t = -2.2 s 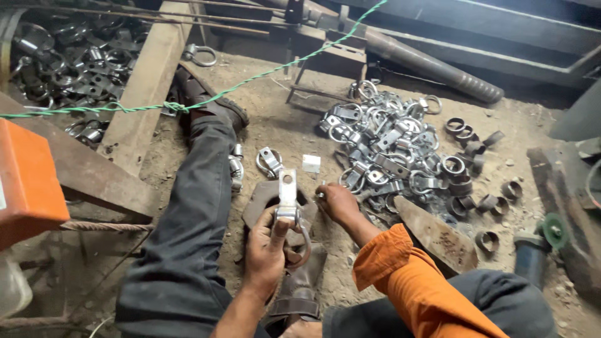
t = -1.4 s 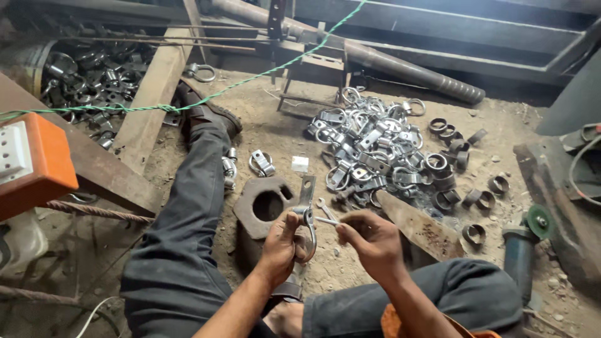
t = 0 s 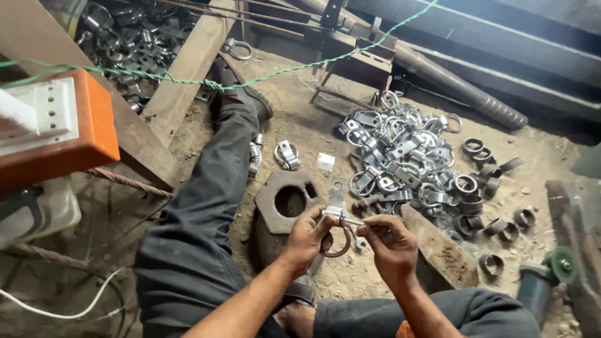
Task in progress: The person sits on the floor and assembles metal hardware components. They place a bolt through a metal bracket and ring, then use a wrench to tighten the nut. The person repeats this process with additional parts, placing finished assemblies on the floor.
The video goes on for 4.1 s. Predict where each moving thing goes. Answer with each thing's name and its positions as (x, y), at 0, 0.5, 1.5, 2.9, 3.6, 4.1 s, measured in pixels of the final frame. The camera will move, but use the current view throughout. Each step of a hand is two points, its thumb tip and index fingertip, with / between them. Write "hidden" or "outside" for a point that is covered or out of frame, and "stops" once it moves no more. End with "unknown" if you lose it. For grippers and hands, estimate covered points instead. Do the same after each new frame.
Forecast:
metal bracket with ring: (334, 216) (330, 219) (339, 223) (333, 223) (325, 231) (315, 211)
steel bolt: (352, 222) (343, 222) (347, 224) hidden hidden (318, 212)
left hand: (332, 217)/(340, 214) (333, 224)/(335, 217) (348, 232)/(338, 211) (331, 223)/(330, 214) (331, 210)/(336, 215) (310, 202)/(316, 206)
right hand: (362, 231)/(366, 222) (349, 240)/(351, 226) (354, 229)/(350, 221) (341, 243)/(340, 231) (350, 246)/(343, 229) (350, 238)/(346, 232)

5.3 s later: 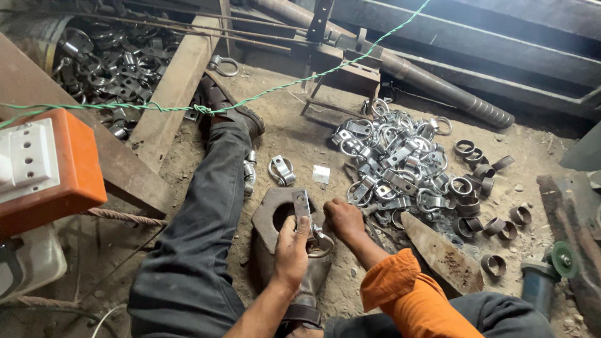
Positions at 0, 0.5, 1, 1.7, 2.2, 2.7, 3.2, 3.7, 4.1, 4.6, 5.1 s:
metal bracket with ring: (310, 225) (309, 223) (324, 233) (341, 243) (341, 245) stops
steel bolt: (317, 230) (318, 230) (332, 240) (347, 253) stops
left hand: (304, 218)/(313, 225) (307, 217)/(313, 225) (334, 242)/(329, 235) (348, 260)/(346, 242) (348, 260)/(346, 238) (352, 263)/(347, 235) (351, 261)/(346, 239) (349, 261)/(345, 244) (349, 263)/(346, 242) (351, 265)/(347, 244) (352, 265)/(347, 247)
right hand: (327, 215)/(325, 210) (327, 218)/(329, 213) (362, 250)/(361, 241) (361, 259)/(358, 249) (361, 261)/(359, 249) (359, 257)/(359, 253) (360, 261)/(363, 251) (362, 261)/(364, 252) (362, 262)/(362, 250) (368, 254)/(364, 249) (360, 267)/(361, 253)

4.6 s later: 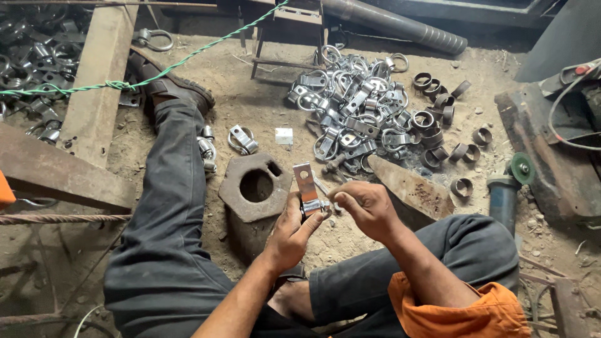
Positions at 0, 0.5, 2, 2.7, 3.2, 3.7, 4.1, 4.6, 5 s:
metal bracket with ring: (309, 199) (309, 199) (312, 200) (311, 200) (309, 198) (299, 201) (298, 206) (287, 201) (296, 210)
small steel nut: (326, 206) (326, 206) (327, 207) (325, 208) (323, 204) (310, 208) (304, 215) (287, 202) (300, 215)
open-ended wrench: (323, 189) (323, 189) (323, 189) (323, 189) (323, 189) (323, 189) (322, 197) (335, 184) (305, 239)
left hand: (318, 213)/(312, 195) (320, 213)/(314, 198) (321, 215)/(316, 201) (322, 216)/(317, 201) (316, 212)/(312, 198) (302, 201)/(305, 193) (294, 199)/(301, 203) (272, 185)/(285, 195) (284, 187)/(295, 203)
right hand: (334, 200)/(331, 196) (328, 213)/(327, 199) (330, 209)/(331, 203) (328, 214)/(327, 202) (333, 194)/(330, 195) (338, 209)/(343, 203) (339, 204)/(340, 201) (354, 182)/(347, 186) (336, 219)/(335, 226)

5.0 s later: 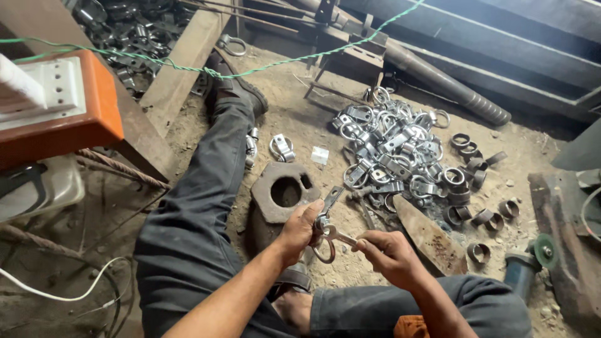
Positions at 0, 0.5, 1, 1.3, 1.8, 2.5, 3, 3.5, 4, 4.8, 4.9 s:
metal bracket with ring: (324, 225) (324, 219) (318, 208) (319, 213) (325, 222) (321, 215) (329, 236) (325, 212) (329, 228) (321, 212) (320, 216)
small steel nut: (326, 230) (324, 218) (322, 219) (318, 215) (326, 219) (320, 215) (331, 231) (327, 222) (332, 227) (321, 221) (319, 220)
open-ended wrench: (347, 240) (351, 233) (331, 243) (349, 231) (341, 222) (347, 234) (347, 233) (330, 243) (349, 231) (328, 240) (340, 241)
left hand: (319, 201)/(324, 218) (316, 199)/(324, 214) (311, 201)/(314, 209) (308, 196)/(317, 210) (318, 198)/(327, 213) (308, 196)/(318, 209) (327, 209)/(333, 225) (316, 204)/(319, 216) (323, 205)/(330, 220) (305, 198)/(312, 214) (307, 197)/(315, 213)
right hand: (359, 243)/(355, 250) (354, 237)/(350, 253) (334, 254)/(329, 271) (357, 242)/(352, 255) (355, 230)/(361, 248) (358, 244)/(362, 267) (362, 236)/(377, 253) (337, 258)/(330, 279) (362, 235)/(379, 252) (342, 255)/(338, 280) (353, 252)/(356, 278)

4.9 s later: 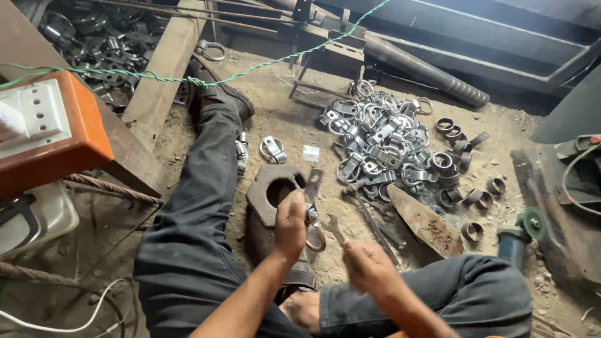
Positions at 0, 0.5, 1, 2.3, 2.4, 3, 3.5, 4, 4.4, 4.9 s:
metal bracket with ring: (313, 210) (323, 237) (314, 219) (321, 226) (323, 228) (316, 219) (317, 215) (314, 213) (312, 214) (321, 236)
small steel nut: (313, 215) (325, 232) (315, 220) (322, 225) (323, 226) (318, 228) (317, 228) (316, 226) (312, 220) (323, 232)
open-ended wrench: (340, 236) (346, 231) (330, 238) (342, 231) (342, 231) (331, 240) (324, 248) (326, 248) (342, 243) (342, 234)
left hand: (298, 193)/(307, 209) (322, 212)/(327, 227) (297, 199)/(310, 210) (315, 203)/(323, 218) (314, 204)/(323, 220) (300, 202)/(307, 222) (300, 204)/(306, 223) (300, 203)/(304, 221) (296, 198)/(304, 218) (317, 212)/(325, 229)
right hand: (349, 243)/(354, 269) (356, 231)/(377, 238) (337, 239)/(345, 268) (347, 236)/(367, 248) (347, 234)/(367, 246) (340, 241)/(352, 267) (335, 252)/(337, 282) (335, 255)/(337, 284) (348, 248)/(360, 273) (348, 237)/(368, 244)

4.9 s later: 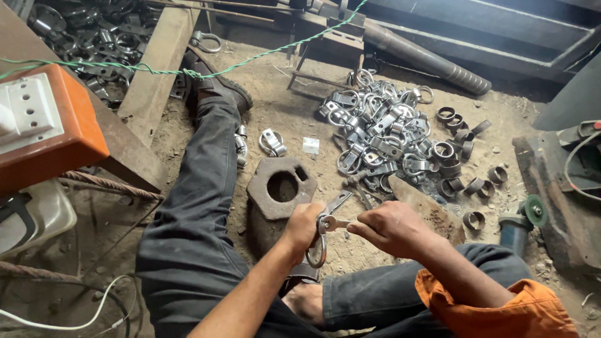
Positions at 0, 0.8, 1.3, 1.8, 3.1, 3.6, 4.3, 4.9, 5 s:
metal bracket with ring: (323, 227) (320, 221) (319, 209) (315, 211) (343, 212) (344, 215) (352, 228) (341, 246) (351, 255)
open-ended wrench: (345, 224) (334, 239) (323, 244) (327, 245) (376, 214) (373, 209) (388, 224) (416, 241) (462, 247)
left hand: (319, 204)/(327, 220) (308, 200)/(316, 217) (302, 196)/(309, 214) (302, 193)/(310, 210) (332, 192)/(339, 199) (343, 203)/(326, 180) (362, 223)/(350, 212) (320, 217)/(334, 225) (333, 223)/(345, 238)
right hand: (351, 227)/(371, 234) (340, 241)/(353, 267) (333, 246)/(335, 280) (336, 247)/(331, 272) (369, 223)/(360, 236) (369, 223)/(359, 238) (367, 240)/(378, 218) (422, 245)/(405, 226) (480, 280)/(452, 249)

